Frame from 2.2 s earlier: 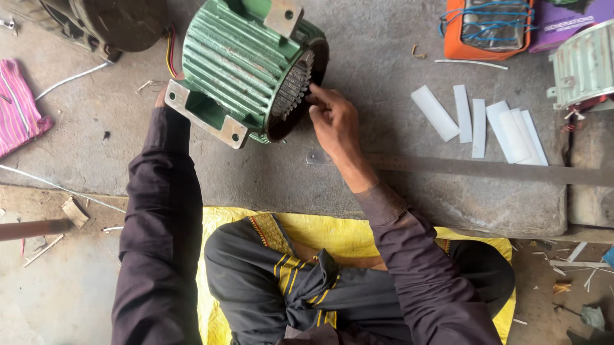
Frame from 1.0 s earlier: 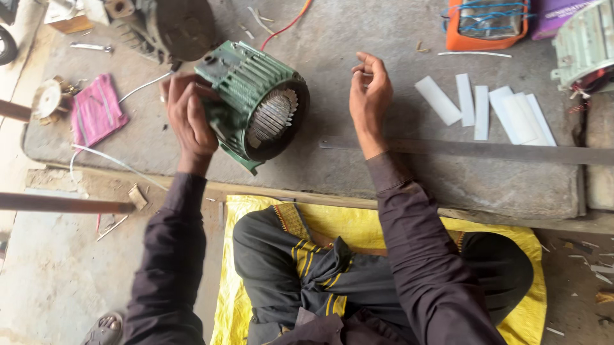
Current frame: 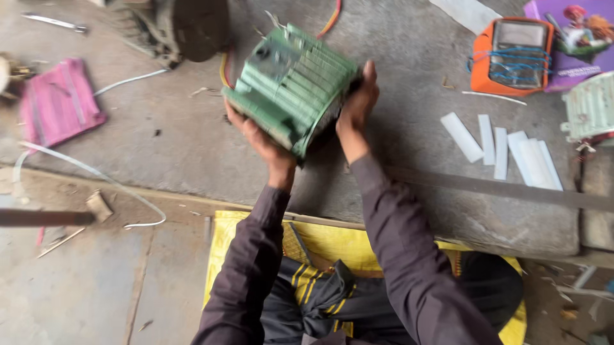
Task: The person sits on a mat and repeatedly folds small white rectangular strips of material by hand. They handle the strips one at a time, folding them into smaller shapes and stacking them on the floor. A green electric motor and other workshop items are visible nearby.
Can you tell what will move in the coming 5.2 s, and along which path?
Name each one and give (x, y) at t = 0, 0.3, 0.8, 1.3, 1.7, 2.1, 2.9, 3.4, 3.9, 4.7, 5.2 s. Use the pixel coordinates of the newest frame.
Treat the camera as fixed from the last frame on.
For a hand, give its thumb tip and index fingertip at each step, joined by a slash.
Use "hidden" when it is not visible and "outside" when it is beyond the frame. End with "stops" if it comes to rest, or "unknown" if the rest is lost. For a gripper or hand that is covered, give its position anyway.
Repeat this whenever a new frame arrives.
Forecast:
green electric motor housing: (291, 88) (335, 50) (355, 64) (344, 78) (321, 113) stops
white rectangular strip: hidden hidden hidden hidden hidden hidden (514, 109) (365, 177) (369, 196) stops
white rectangular strip: (535, 163) (535, 163) (535, 163) (535, 163) (535, 163) (546, 158) (498, 135) (383, 142) stops
white rectangular strip: (520, 155) (520, 155) (520, 155) (520, 155) (520, 155) (538, 151) (487, 133) (386, 140) stops
left hand: (250, 125)/(227, 95) (285, 75)/(265, 55) (279, 69)/(260, 41) (284, 59)/(268, 29) (295, 252)/(294, 240) (266, 270)/(267, 258) (287, 267)/(290, 255) (338, 220)/(333, 199) (362, 179)/(361, 168) stops
right hand: (377, 59)/(355, 61) (405, 21)/(380, 22) (401, 25)/(378, 37) (446, 212)/(438, 201) (521, 149)/(550, 133) (527, 150)/(559, 134) (507, 133)/(505, 123) (367, 191)/(366, 183) (372, 173)/(371, 169) stops

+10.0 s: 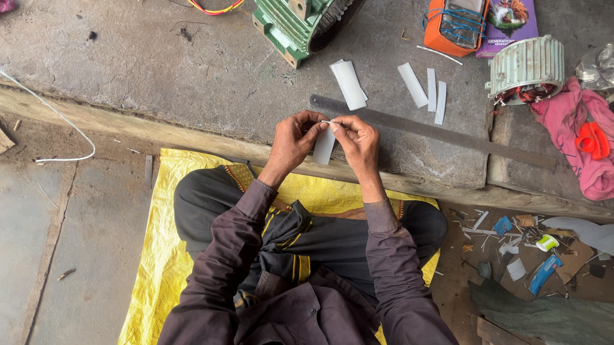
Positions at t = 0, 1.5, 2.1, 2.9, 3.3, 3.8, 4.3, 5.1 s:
left hand: (324, 125)/(325, 121) (322, 149)/(315, 134) (321, 124)/(321, 119) stops
right hand: (334, 126)/(333, 123) (339, 130)/(342, 112) (332, 126)/(330, 118) stops

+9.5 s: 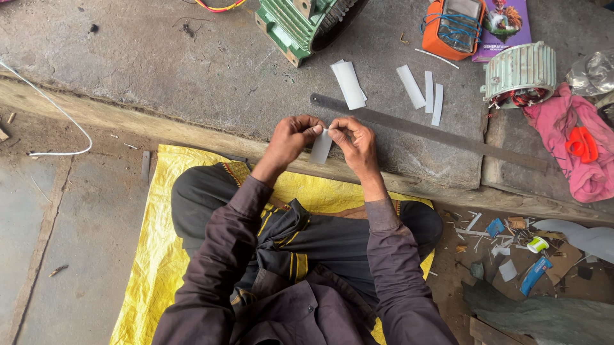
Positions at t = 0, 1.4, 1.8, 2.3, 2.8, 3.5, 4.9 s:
white rectangular strip: (321, 147) (297, 190) stops
white rectangular strip: (348, 85) (358, 80) (338, 116) (340, 124) (340, 126) stops
left hand: (320, 129)/(324, 129) (333, 92)/(329, 82) (336, 106)/(335, 102) stops
right hand: (329, 131)/(330, 131) (362, 87)/(362, 85) (344, 105)/(345, 96) (345, 110)/(345, 106) (345, 108)/(345, 101) stops

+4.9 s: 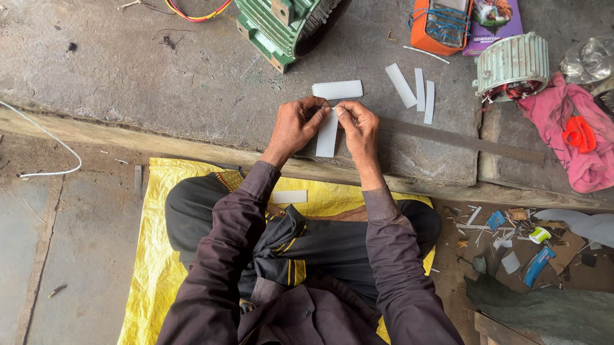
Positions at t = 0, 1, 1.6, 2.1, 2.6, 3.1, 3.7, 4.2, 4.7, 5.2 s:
white rectangular strip: (327, 133) (331, 130) (332, 129) (327, 130) (328, 132) (328, 135) (314, 114) (330, 121) (337, 124) (330, 130)
left hand: (326, 110)/(325, 107) (326, 110)/(325, 106) (327, 111)/(328, 105) (324, 108)/(325, 104) (327, 112)/(326, 108) (328, 115)/(328, 111) (306, 94)/(308, 95) (319, 109)/(322, 105) (332, 121)/(331, 115) (328, 115)/(329, 108)
right hand: (338, 108)/(336, 107) (338, 109)/(338, 105) (337, 109)/(336, 103) (335, 110)/(334, 106) (336, 112)/(335, 109) (338, 114)/(337, 112) (323, 124)/(325, 116) (343, 112)/(346, 96) (343, 112)/(346, 100) (336, 114)/(336, 110)

